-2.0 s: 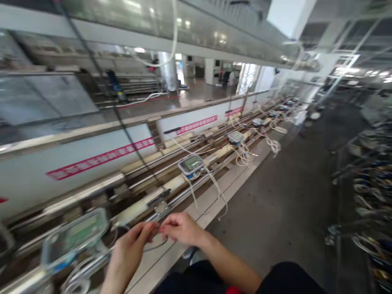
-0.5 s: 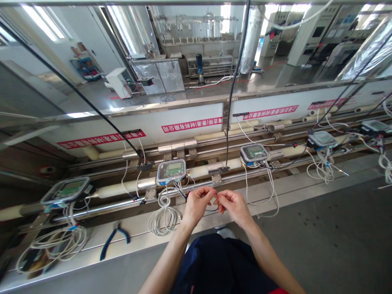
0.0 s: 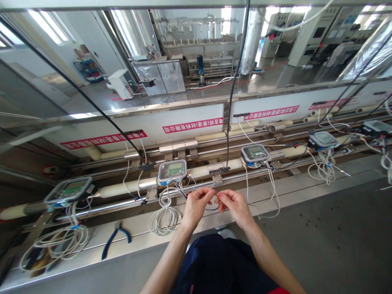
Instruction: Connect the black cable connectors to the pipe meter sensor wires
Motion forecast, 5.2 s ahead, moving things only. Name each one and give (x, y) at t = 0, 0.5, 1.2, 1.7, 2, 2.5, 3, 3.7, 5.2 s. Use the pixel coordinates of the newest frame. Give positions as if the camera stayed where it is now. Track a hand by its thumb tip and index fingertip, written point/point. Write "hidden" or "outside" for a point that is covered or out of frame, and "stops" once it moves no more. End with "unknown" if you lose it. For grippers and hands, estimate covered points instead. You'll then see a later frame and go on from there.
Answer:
black meter sensor wire: (212, 210) (212, 210) (214, 213) (213, 213) (214, 210) (214, 211) (214, 211) (220, 205) (215, 207)
black connector on thick black cable: (219, 171) (219, 171) (219, 171) (219, 171) (219, 171) (219, 171) (219, 171) (222, 170) (214, 189)
left hand: (215, 192)/(215, 195) (214, 191)/(215, 192) (219, 201)/(215, 204) (215, 193)/(214, 194) (214, 190)/(214, 193) (214, 189)/(213, 193) (214, 189)/(213, 194) (225, 176)/(224, 169) (214, 192)/(212, 190)
right hand: (220, 195)/(217, 198) (218, 195)/(216, 198) (217, 195)/(217, 199) (216, 195)/(216, 200) (216, 194)/(216, 200) (217, 194)/(216, 200) (217, 194)/(217, 199) (231, 190)/(230, 194) (223, 197)/(221, 198)

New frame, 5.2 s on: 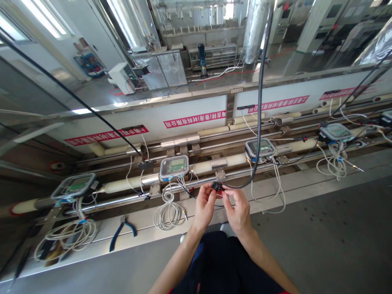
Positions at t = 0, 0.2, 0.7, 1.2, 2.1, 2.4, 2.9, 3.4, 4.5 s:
black connector on thick black cable: (217, 186) (216, 188) (216, 187) (216, 187) (214, 185) (214, 186) (215, 186) (214, 186) (209, 187)

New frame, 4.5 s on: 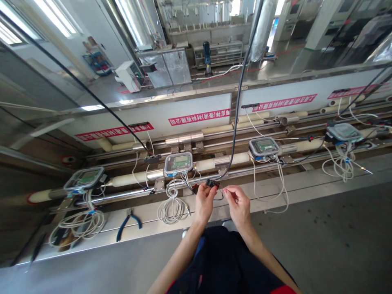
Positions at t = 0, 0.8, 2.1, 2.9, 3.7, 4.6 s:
black meter sensor wire: (223, 199) (197, 207) (160, 212) (142, 210) (141, 210) (136, 208)
black connector on thick black cable: (212, 183) (120, 176) stops
small black clip on white cable: (150, 189) (144, 191) (128, 193) (127, 182) (133, 182) (135, 182)
left hand: (216, 187)/(212, 185) (156, 197)/(155, 191) (142, 194)/(139, 191) (135, 187)/(137, 186) (139, 187)/(136, 188) (138, 186)/(135, 187)
right hand: (226, 192)/(224, 193) (205, 203)/(204, 207) (164, 199)/(164, 200) (146, 191)/(145, 194) (145, 188)/(145, 192) (148, 187)/(147, 193)

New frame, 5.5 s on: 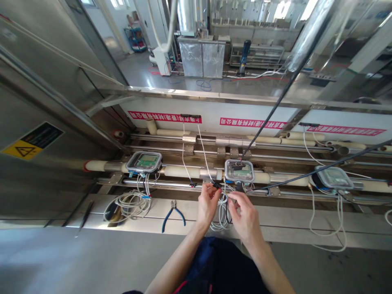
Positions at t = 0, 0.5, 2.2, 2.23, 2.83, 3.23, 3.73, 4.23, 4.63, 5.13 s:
black meter sensor wire: (229, 217) (246, 206) stops
small black clip on white cable: (216, 185) (227, 187) hidden hidden hidden hidden hidden hidden hidden hidden
dark meter sensor wire with colored tips: hidden hidden hidden hidden (180, 222) (186, 217) (179, 207) (166, 213) (168, 211) (166, 217)
left hand: (220, 190)/(213, 187) (211, 201)/(208, 198) unknown
right hand: (233, 202)/(227, 197) (247, 244)/(240, 241) unknown

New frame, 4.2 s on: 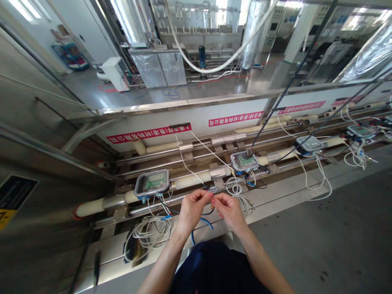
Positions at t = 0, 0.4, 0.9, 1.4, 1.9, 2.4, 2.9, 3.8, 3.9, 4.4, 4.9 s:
dark meter sensor wire with colored tips: (209, 212) (209, 211) (210, 216) (213, 210) (217, 206) (214, 206) (188, 191) (188, 191) (188, 192) (192, 191) (196, 190)
black connector on thick black cable: (247, 156) (247, 156) (247, 156) (247, 156) (247, 156) (236, 154) (187, 164) (188, 167) (188, 168) (189, 172) (192, 173)
left hand: (213, 194)/(211, 200) (209, 194)/(210, 194) (213, 198)/(213, 199) (211, 196)/(208, 198) (219, 183)/(216, 180) (238, 157)/(234, 153) (184, 169)/(182, 161) (184, 173)/(182, 168) (184, 173)/(182, 169) (192, 183)/(186, 171) (198, 188)/(192, 176)
right hand: (213, 199)/(212, 205) (215, 199)/(210, 202) (213, 204)/(211, 210) (218, 204)/(215, 199) (221, 197)/(221, 203) (223, 197)/(222, 203) (197, 178)/(197, 182) (193, 179)/(195, 186) (192, 179)/(195, 186) (197, 180)/(196, 186) (199, 184)/(199, 190)

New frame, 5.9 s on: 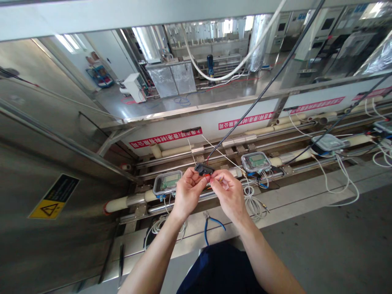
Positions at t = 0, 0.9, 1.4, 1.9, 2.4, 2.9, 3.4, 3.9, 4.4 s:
dark meter sensor wire with colored tips: (208, 186) (214, 197) (215, 198) (211, 199) (201, 200) (201, 199) (201, 194) stops
black connector on thick black cable: (204, 170) (225, 177) stops
small black clip on white cable: hidden (213, 186) (216, 187) (216, 185) (195, 182) (187, 182) (192, 179) (194, 179) (195, 180)
left hand: (210, 179)/(203, 174) (210, 183)/(212, 181) (214, 189)/(217, 190) (215, 189)/(215, 187) (198, 185)/(198, 182) (186, 183)/(187, 179) (190, 181)/(188, 179) (194, 184)/(188, 183) (199, 185)/(190, 180)
right hand: (211, 181)/(213, 187) (228, 187)/(226, 188) (227, 192)/(228, 194) (219, 196)/(217, 193) (213, 191)/(209, 191) (207, 192)/(206, 192) (205, 190)/(204, 193) (204, 189)/(203, 193) (207, 187)/(204, 192)

